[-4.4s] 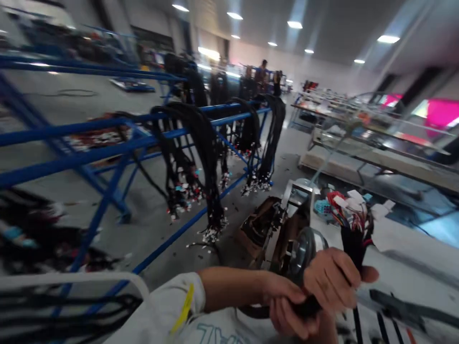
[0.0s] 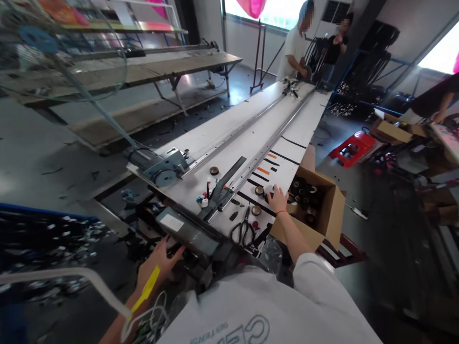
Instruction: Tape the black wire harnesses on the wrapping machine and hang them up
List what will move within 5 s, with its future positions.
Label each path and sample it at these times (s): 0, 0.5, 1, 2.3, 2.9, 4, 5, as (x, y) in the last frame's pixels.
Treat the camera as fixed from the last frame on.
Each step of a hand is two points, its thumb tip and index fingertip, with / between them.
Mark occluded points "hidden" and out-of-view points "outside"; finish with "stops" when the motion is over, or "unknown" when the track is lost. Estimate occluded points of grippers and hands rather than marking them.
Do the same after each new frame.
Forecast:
black wire harness: (172, 250) (164, 257) (154, 264) (165, 257) (160, 271) (164, 266) (156, 279)
right hand: (269, 192)/(274, 185) (269, 191)/(276, 185) (239, 234)/(242, 222) (261, 217)/(277, 219) stops

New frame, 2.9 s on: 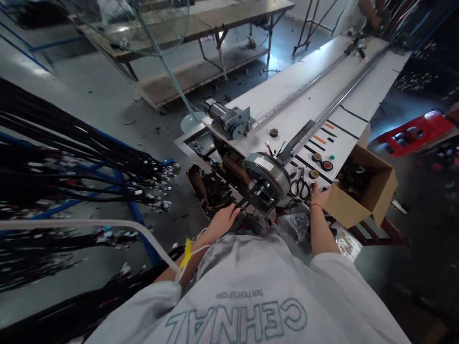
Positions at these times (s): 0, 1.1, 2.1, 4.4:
black wire harness: (242, 202) (245, 200) (235, 208) (246, 196)
left hand: (237, 208)/(236, 214) (239, 209)/(237, 218) (229, 227)/(224, 230) (233, 211)/(232, 216)

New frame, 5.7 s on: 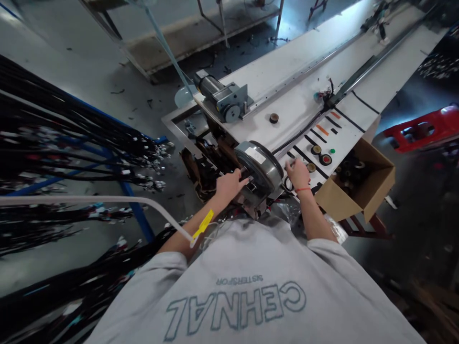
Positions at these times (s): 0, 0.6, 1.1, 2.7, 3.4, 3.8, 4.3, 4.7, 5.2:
black wire harness: (276, 153) (270, 149) (269, 148) (281, 154) (275, 158) (271, 157) (272, 144) (275, 143) (281, 145)
black-handled scissors: (290, 178) (247, 199) (272, 215) (293, 175) stops
left hand: (247, 178)/(237, 177) (238, 169)/(228, 163) (237, 165)/(228, 168) (252, 181)/(252, 184) (242, 207)/(233, 209) (237, 201)/(231, 203) (241, 173)/(237, 179) (240, 178)/(239, 181) (240, 189)/(242, 188)
right hand: (287, 169)/(293, 164) (247, 185)/(240, 215) (271, 197)/(257, 226) (328, 157)/(332, 152) (326, 157)/(332, 152) (326, 157)/(332, 153) (238, 195)/(238, 183) (246, 183)/(242, 179) (235, 177)/(236, 167)

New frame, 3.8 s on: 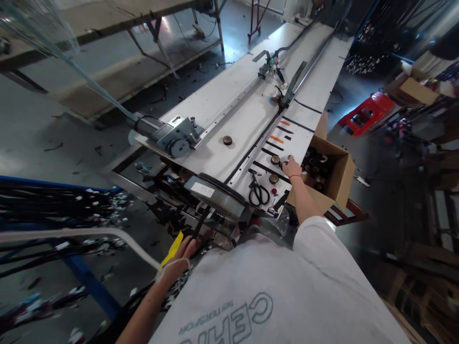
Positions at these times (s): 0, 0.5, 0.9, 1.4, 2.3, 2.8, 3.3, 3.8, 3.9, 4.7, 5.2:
black wire harness: (231, 179) (222, 169) (224, 168) (233, 167) (230, 168) (234, 167) (238, 162) stops
left hand: (200, 240)/(197, 242) (191, 211)/(195, 216) (192, 216)/(196, 217) (202, 224)/(205, 221) (199, 248)/(200, 251) (201, 230)/(200, 231) (198, 246)/(197, 247) (183, 257)/(187, 254) (186, 251)/(190, 250) (205, 229)/(203, 232) (179, 257)/(184, 259)
right hand: (286, 163)/(291, 157) (199, 234)/(197, 220) (208, 215)/(203, 213) (193, 213)/(192, 202) (276, 186)/(290, 189) stops

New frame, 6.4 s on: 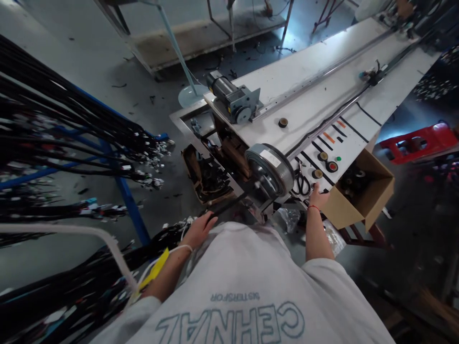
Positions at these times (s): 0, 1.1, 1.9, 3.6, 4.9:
left hand: (216, 217)/(215, 219) (240, 199)/(236, 202) (237, 199)/(235, 205) (259, 178)/(252, 184) (238, 170)/(242, 161)

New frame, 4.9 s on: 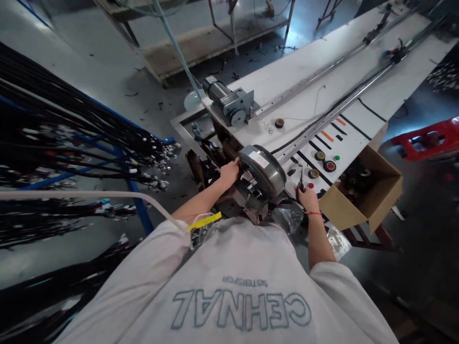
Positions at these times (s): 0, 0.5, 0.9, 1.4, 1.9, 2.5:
black wire harness: (287, 145) (287, 138) (246, 193) (237, 199) (230, 193) (220, 199)
left hand: (233, 171)/(238, 161) (230, 174)/(238, 165) (227, 206)/(234, 195) (231, 183)/(239, 187) (218, 209)/(224, 208) (211, 223)/(219, 210)
right hand: (297, 184)/(301, 192) (251, 192)/(251, 194) (247, 182)/(249, 181) (210, 218)/(223, 222) (245, 179)/(237, 180) (205, 209)/(208, 205)

